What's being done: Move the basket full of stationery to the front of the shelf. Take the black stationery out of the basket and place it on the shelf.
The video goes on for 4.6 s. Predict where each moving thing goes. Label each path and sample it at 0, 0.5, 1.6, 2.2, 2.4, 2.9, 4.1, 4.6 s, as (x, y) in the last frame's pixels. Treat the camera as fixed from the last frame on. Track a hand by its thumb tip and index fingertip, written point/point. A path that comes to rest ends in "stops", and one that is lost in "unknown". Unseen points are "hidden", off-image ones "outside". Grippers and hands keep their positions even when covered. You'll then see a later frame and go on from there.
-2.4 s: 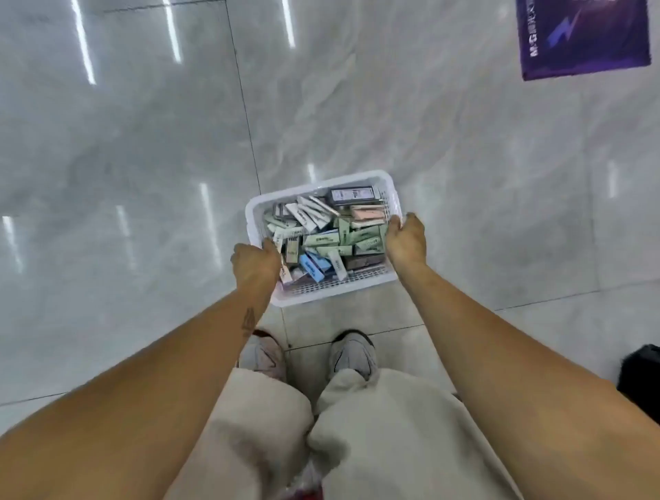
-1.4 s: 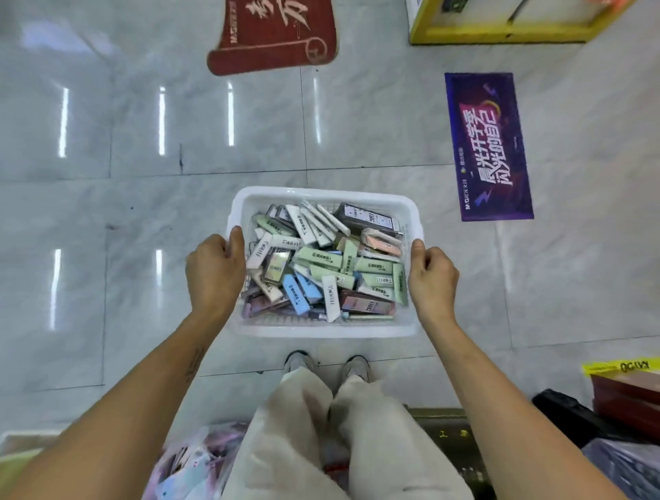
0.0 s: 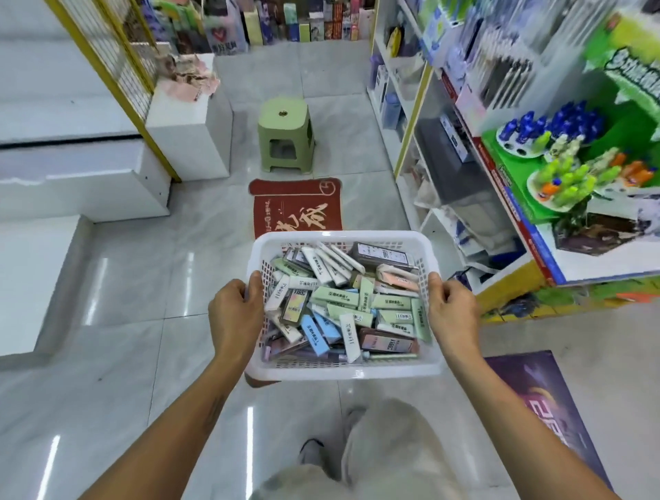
white plastic basket of stationery: (344, 305) (340, 109) outside (354, 3) (360, 12) (361, 80) (357, 132) (354, 137)
left hand: (253, 272)/(245, 307) (279, 79)/(274, 95) outside outside outside (365, 61)/(355, 59) (357, 115)/(357, 115) (357, 127)/(367, 127)
right hand: (436, 271)/(437, 304) (403, 89)/(401, 109) outside/(390, 12) (381, 14)/(373, 25) (380, 28)/(371, 37) (375, 97)/(367, 106) (366, 146)/(363, 150) (364, 147)/(371, 148)

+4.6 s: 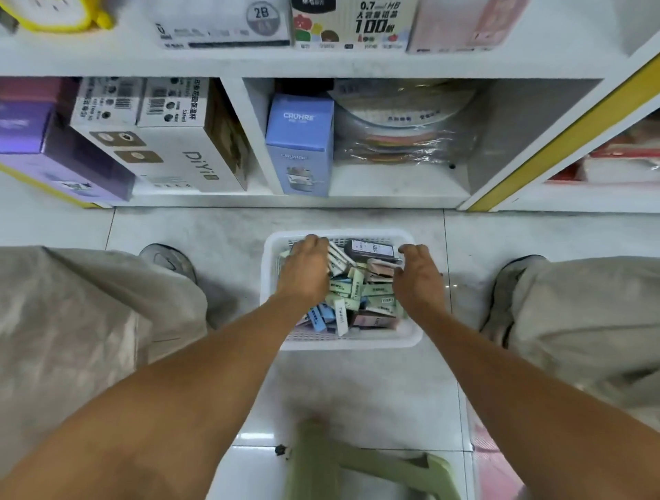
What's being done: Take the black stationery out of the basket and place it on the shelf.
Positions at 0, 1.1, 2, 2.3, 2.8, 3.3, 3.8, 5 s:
bunch of black pencil lead cases: (370, 250) (382, 260) (369, 263) (365, 263) (343, 260) (323, 208) outside outside
white eraser: hidden hidden hidden hidden (370, 256) (375, 206) outside outside
white eraser: hidden hidden hidden hidden (351, 266) (335, 207) outside outside
white eraser: hidden hidden hidden hidden (352, 280) (348, 232) outside outside
left hand: (313, 277)/(320, 244) (360, 283)/(358, 250) (353, 287)/(354, 250) (344, 284)/(349, 253) (334, 293)/(336, 271) (321, 261)/(330, 233) (232, 39)/outside outside
right hand: (406, 271)/(406, 250) (374, 287)/(387, 262) (371, 281)/(367, 269) (367, 285)/(365, 274) (369, 262)/(377, 265) (390, 201)/(392, 196) outside outside

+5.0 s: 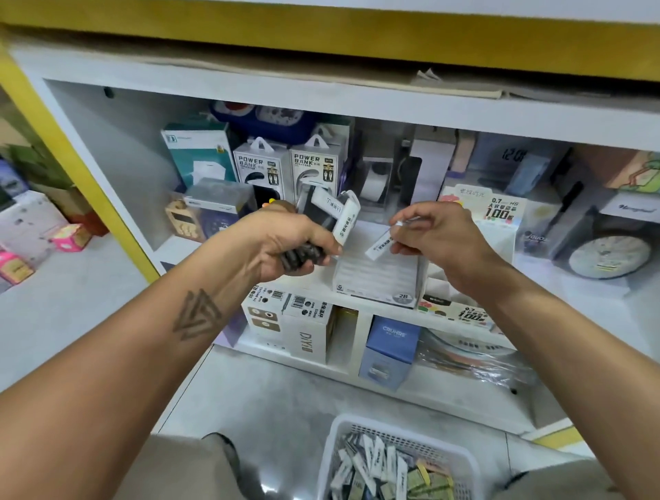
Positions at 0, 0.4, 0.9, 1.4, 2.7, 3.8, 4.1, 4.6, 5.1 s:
bunch of black pencil lead cases: (317, 229) (311, 232) (308, 231) (327, 241) (300, 223) (325, 228) (313, 222) (307, 226) (311, 229)
white eraser: (384, 243) (351, 265) (343, 270) (346, 275) stops
white eraser: (327, 203) (322, 206) (321, 209) (343, 220) (358, 256) (348, 263) stops
white eraser: (345, 221) (341, 222) (339, 226) (360, 238) (326, 214) (385, 236) (388, 236) (356, 247) (353, 248)
left hand: (339, 256)/(329, 236) (335, 258)/(327, 241) (333, 261)/(325, 245) (351, 270)/(342, 257) (325, 249)/(318, 239) (348, 248)/(345, 243) (333, 242)/(329, 233) (328, 247)/(324, 239) (330, 248)/(324, 242)
right hand: (394, 230)/(392, 227) (363, 252)/(361, 244) (348, 265)/(344, 248) (382, 216)/(379, 199) (375, 249)/(358, 238) (381, 216)/(378, 215) (374, 236)/(375, 234) (370, 243)/(355, 237) (369, 253)/(350, 240)

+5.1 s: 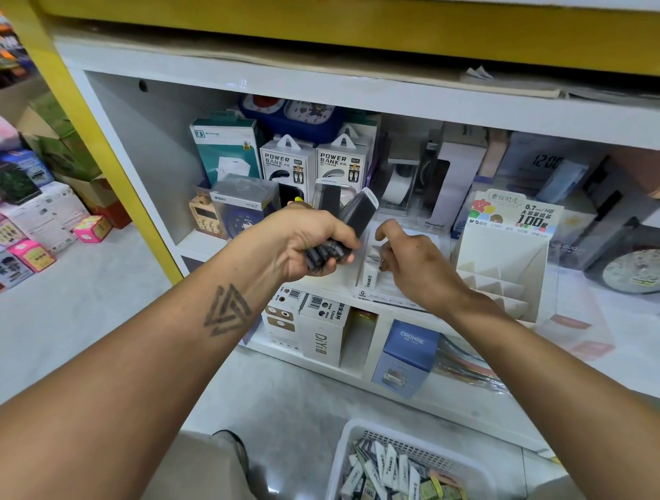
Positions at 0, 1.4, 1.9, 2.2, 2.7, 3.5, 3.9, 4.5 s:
bunch of black pencil lead cases: (338, 229) (439, 256) (440, 229) (439, 230) (458, 239) (436, 235) (442, 230) (418, 220)
black pencil lead case: hidden (491, 259) (513, 240) (488, 252) hidden hidden hidden (489, 250)
black pencil lead case: hidden hidden hidden hidden (497, 243) (494, 250) (492, 252) (488, 254)
black pencil lead case: hidden hidden hidden hidden hidden hidden (478, 235) (499, 264)
left hand: (357, 250)/(351, 243) (500, 271)/(473, 264) (467, 240)/(465, 239) (470, 240)/(462, 239) (503, 266)/(488, 251) (462, 236)/(457, 238) (475, 233)/(475, 241) (439, 221)/(441, 223)
right hand: (393, 257)/(375, 242) (504, 238)/(497, 249) (532, 227)/(519, 212) (503, 240)/(499, 233) (490, 205)/(502, 229) (504, 241)/(503, 226) (500, 219)/(487, 222) (513, 228)/(524, 233)

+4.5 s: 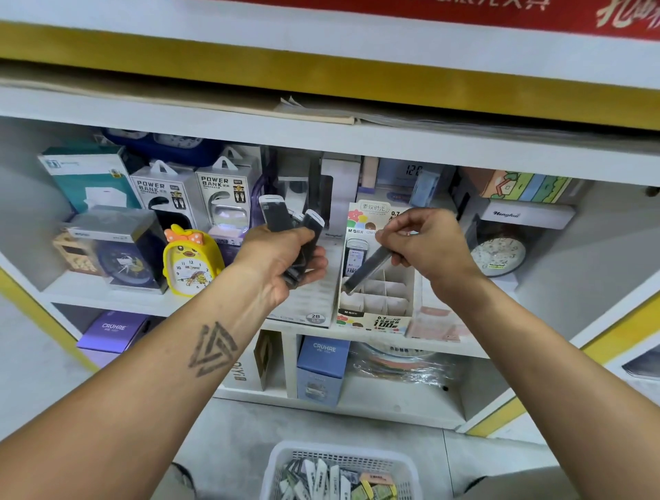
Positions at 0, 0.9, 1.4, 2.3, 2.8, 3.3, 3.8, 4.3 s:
bunch of black pencil lead cases: (292, 235) (312, 242) (306, 243) (309, 247) (307, 248) (314, 245) (295, 240) (299, 242)
black pencil lead case: (368, 268) (359, 264) (354, 261) stops
black pencil lead case: hidden (330, 263) (372, 275) (364, 254) (357, 258) (355, 262) stops
black pencil lead case: hidden hidden hidden hidden (314, 262) (328, 269) (365, 272) (368, 269)
left hand: (312, 235)/(314, 236) (344, 254)/(345, 256) (327, 244)/(329, 244) (327, 245)/(328, 246) (326, 246)/(327, 246) (345, 258)/(347, 261) (319, 245)/(317, 245) (322, 248)/(320, 247)
right hand: (379, 234)/(387, 237) (373, 234)/(363, 231) (379, 241)/(379, 236) (379, 229)/(373, 239) (372, 237)/(368, 228) (355, 236)/(352, 236) (376, 236)/(381, 240) (371, 233)/(385, 246)

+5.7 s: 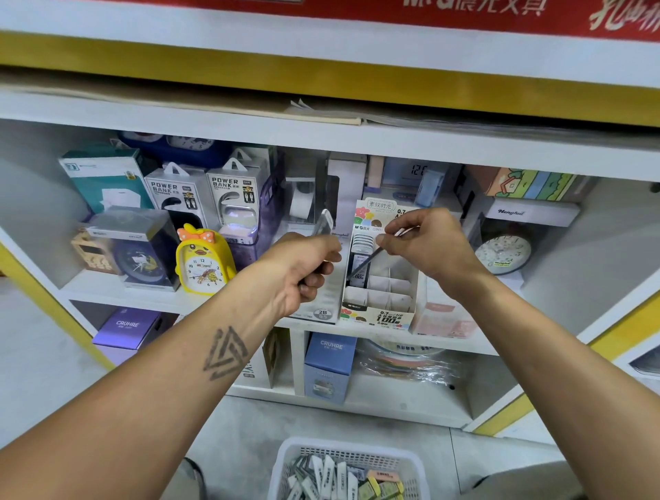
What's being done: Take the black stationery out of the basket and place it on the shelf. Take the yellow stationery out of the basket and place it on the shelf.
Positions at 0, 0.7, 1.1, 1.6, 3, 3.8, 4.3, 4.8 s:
bunch of black pencil lead cases: (322, 232) (340, 263) (371, 253) (367, 269) hidden hidden hidden hidden
black pencil lead case: (371, 257) (358, 275) hidden hidden hidden hidden hidden hidden
bunch of yellow lead cases and erasers: (383, 487) (383, 487) (383, 487) (383, 487) (383, 487) (397, 499) outside (384, 493)
left hand: (337, 242)/(339, 259) (345, 263)/(346, 259) (345, 289)/(354, 291) (344, 316)/(363, 312) outside outside/(377, 481) outside/(385, 484) outside/(369, 480)
right hand: (379, 237)/(385, 230) (367, 227)/(363, 231) (379, 235)/(378, 224) (380, 255)/(372, 246) outside outside outside outside/(408, 484)

